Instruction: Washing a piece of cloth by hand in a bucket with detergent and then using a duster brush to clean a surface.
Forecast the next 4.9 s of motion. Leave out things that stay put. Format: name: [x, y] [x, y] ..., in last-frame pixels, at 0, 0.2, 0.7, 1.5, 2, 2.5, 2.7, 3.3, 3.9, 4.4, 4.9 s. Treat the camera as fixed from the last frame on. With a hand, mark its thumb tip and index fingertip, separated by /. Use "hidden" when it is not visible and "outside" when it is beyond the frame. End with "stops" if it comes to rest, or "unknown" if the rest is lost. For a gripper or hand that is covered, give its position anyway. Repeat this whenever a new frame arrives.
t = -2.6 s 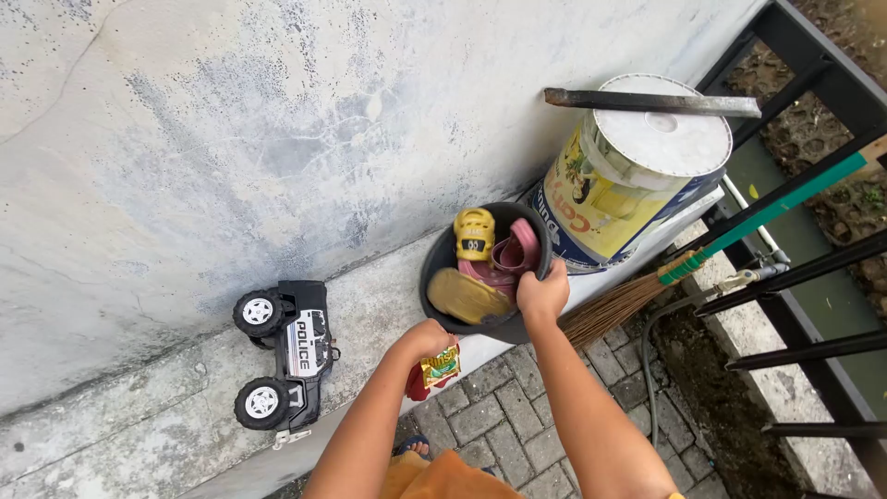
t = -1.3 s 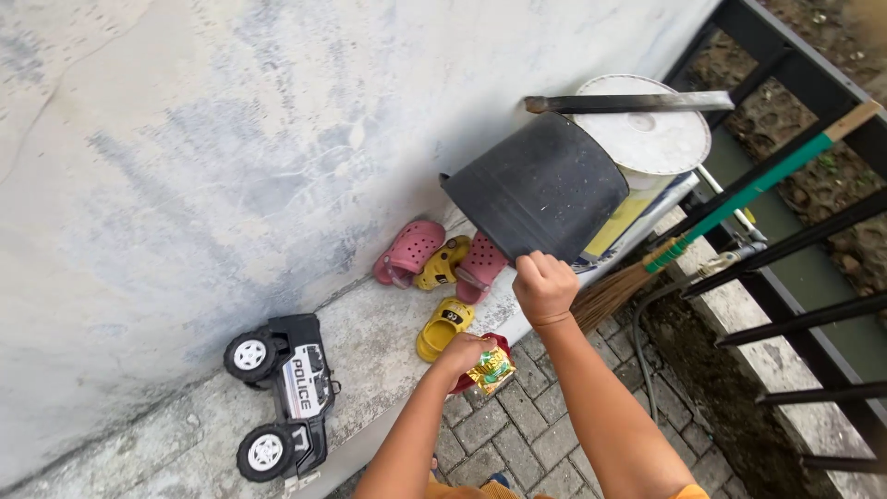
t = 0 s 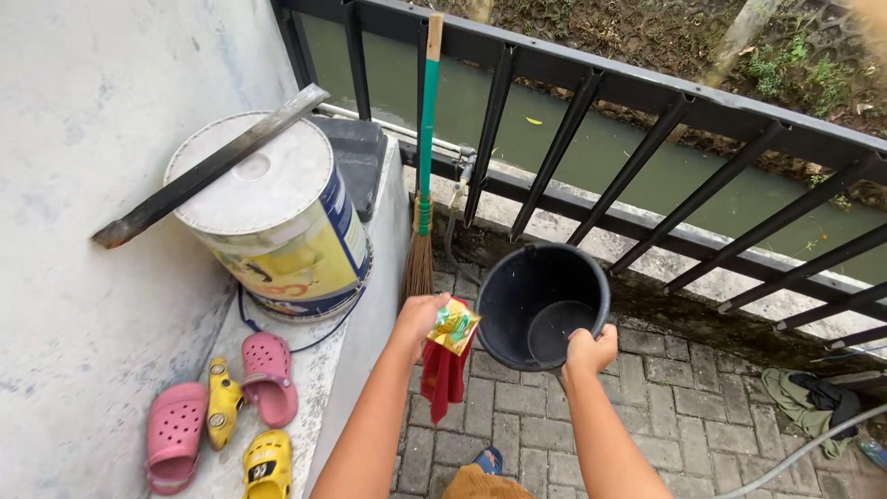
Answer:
black plastic bucket: [543, 306] [551, 313] [551, 247] [516, 229] [528, 234] [535, 232] [529, 229] [531, 247] [714, 317] outside outside
red cloth: [442, 371] [493, 276] [546, 245] outside stops
yellow-green detergent sachet: [453, 327] [498, 238] [552, 218] [467, 231] [468, 226] [480, 212] [478, 208] [486, 208] [670, 256] outside outside
left hand: [447, 293]/[455, 305] [486, 205]/[497, 215] [569, 198]/[564, 211] [464, 211]/[460, 215] [464, 204]/[460, 213] [473, 195]/[476, 201] [468, 190]/[473, 197] [477, 190]/[483, 196] [672, 237]/[672, 247] outside outside
right hand: [575, 332]/[591, 329] [585, 317]/[593, 316] [582, 280]/[595, 274] [535, 250]/[546, 252] [544, 257]/[554, 259] [546, 258]/[556, 261] [543, 256]/[553, 256] [543, 268]/[551, 275] [731, 350]/[741, 361] outside outside

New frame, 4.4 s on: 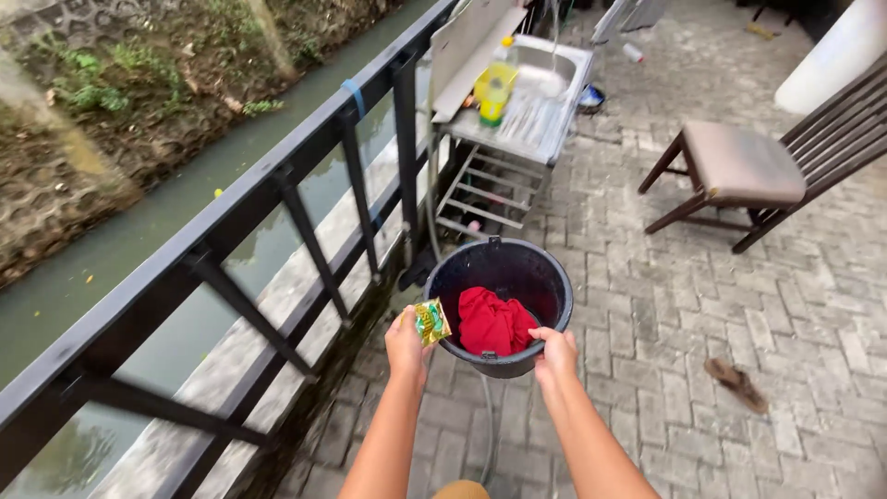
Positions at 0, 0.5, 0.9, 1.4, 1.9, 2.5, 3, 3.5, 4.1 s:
black plastic bucket: [498, 305] [577, 131] [598, 52] [554, 46] [538, 67] stops
yellow-green detergent sachet: [431, 322] [527, 133] [561, 58] [533, 47] [523, 58] [524, 68] stops
left hand: [410, 309]/[421, 307] [520, 123]/[523, 123] [557, 52]/[556, 51] [529, 41]/[527, 43] [519, 53]/[517, 55] [521, 64]/[517, 66] stops
right hand: [533, 328]/[548, 323] [604, 155]/[616, 154] [621, 68]/[632, 68] [577, 60]/[583, 58] [565, 71]/[567, 67] [562, 61]/[571, 50] [541, 74]/[540, 72] [542, 73]/[538, 73] [544, 80]/[537, 82]

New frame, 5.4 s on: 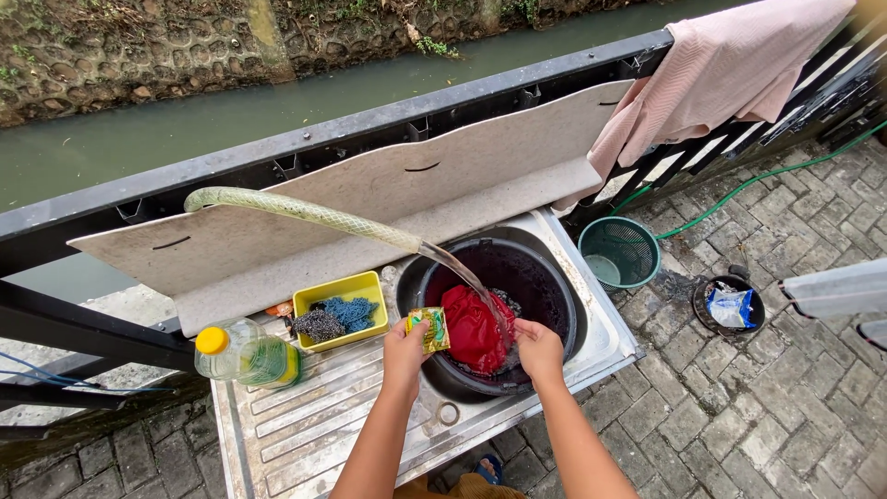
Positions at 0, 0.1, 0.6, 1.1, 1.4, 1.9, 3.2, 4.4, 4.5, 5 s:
right hand: [520, 333]/[515, 321] [518, 335]/[514, 321] [522, 332]/[519, 316] [524, 333]/[521, 317] [523, 333]/[519, 317] [520, 335]/[515, 320] [509, 321]/[500, 319] [500, 322]/[490, 317] stops

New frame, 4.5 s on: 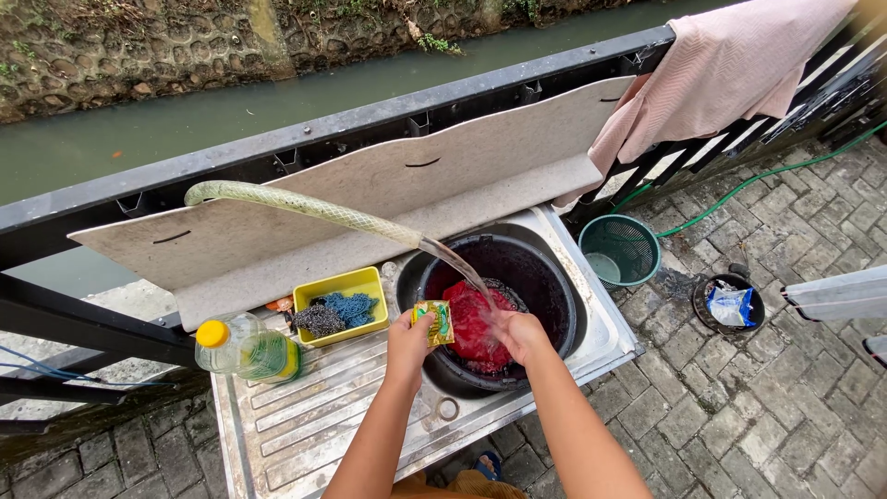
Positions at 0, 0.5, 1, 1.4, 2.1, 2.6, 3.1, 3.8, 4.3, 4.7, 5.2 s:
yellow-green detergent sachet: [434, 323] [434, 325] [435, 326] [435, 325] [477, 345] [563, 329] [586, 304] [568, 291] [571, 290] [579, 289] [582, 291]
left hand: [431, 314]/[437, 310] [431, 316]/[436, 313] [432, 317]/[438, 312] [431, 316]/[437, 313] [467, 327]/[477, 328] [490, 310]/[496, 311] [492, 303]/[499, 305] [497, 313]/[490, 320] [437, 299]/[423, 277] [444, 289]/[442, 266] [493, 304]/[491, 294]
right hand: [498, 316]/[487, 313] [500, 319]/[490, 309] [498, 320]/[489, 307] [506, 328]/[499, 317] [492, 370]/[488, 325] [541, 341]/[541, 337] [559, 308]/[560, 309] [537, 298]/[546, 302] [542, 295]/[555, 299] stops

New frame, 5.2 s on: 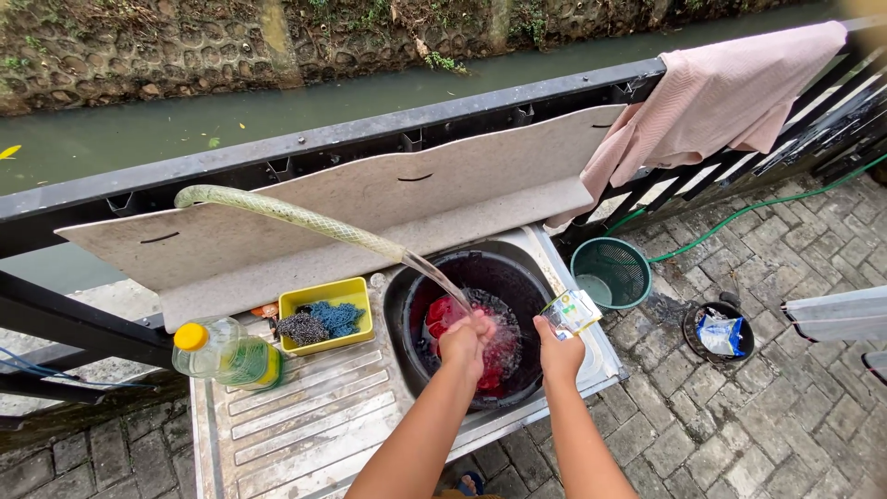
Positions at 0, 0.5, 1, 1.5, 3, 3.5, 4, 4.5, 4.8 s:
black plastic bucket: [478, 327] [478, 327] [479, 327] [475, 332] [446, 364] [367, 408] [360, 424] stops
yellow-green detergent sachet: [571, 313] [568, 311] [577, 311] [579, 310] [570, 324] [445, 349] [364, 371] [339, 374] [341, 374]
left hand: [482, 322]/[481, 312] [418, 304]/[398, 280] [416, 318]/[400, 314] [407, 316]/[396, 313] [346, 347]/[345, 355] [249, 410]/[244, 430] [246, 407]/[253, 412] [249, 395]/[253, 407] [252, 387]/[255, 398]
right hand: [537, 318]/[546, 321] [536, 315]/[545, 318] [542, 318]/[551, 316] [544, 315]/[552, 320] [533, 350]/[540, 331] [430, 375]/[432, 365] [371, 388]/[374, 389] [331, 378]/[360, 376] [330, 381]/[359, 374]

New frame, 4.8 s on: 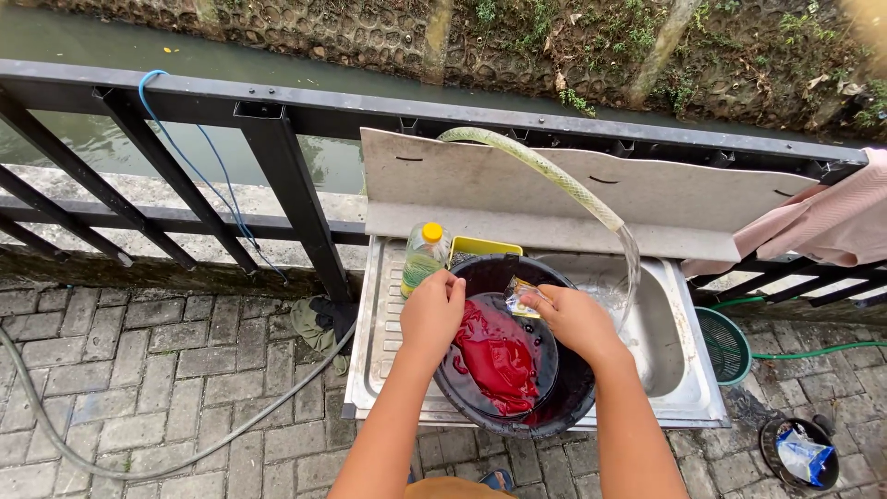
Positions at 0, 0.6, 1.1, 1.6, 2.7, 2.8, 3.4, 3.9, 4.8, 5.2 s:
red cloth: [495, 355] [495, 355] [495, 355] [495, 355] [495, 355] [495, 355] [495, 355] [483, 349] [485, 377] [498, 377]
yellow-green detergent sachet: [525, 298] [524, 295] [534, 295] [545, 321] [408, 287] [368, 282] [379, 265] [370, 271] stops
left hand: [461, 280]/[454, 290] [457, 282]/[451, 292] [460, 283]/[453, 293] [507, 305]/[517, 282] [391, 284]/[390, 281] [359, 275]/[358, 275] [375, 269]/[375, 268] [387, 268]/[371, 264] [477, 331]/[486, 319] [477, 340]/[467, 333]
right hand: [522, 297]/[533, 305] [523, 295]/[542, 306] [535, 292]/[530, 317] [536, 296]/[542, 326] [480, 272]/[476, 275] [480, 276]/[479, 278] [483, 292]/[481, 294] [482, 315]/[493, 306] [488, 344]/[486, 334] [499, 337]/[504, 329]

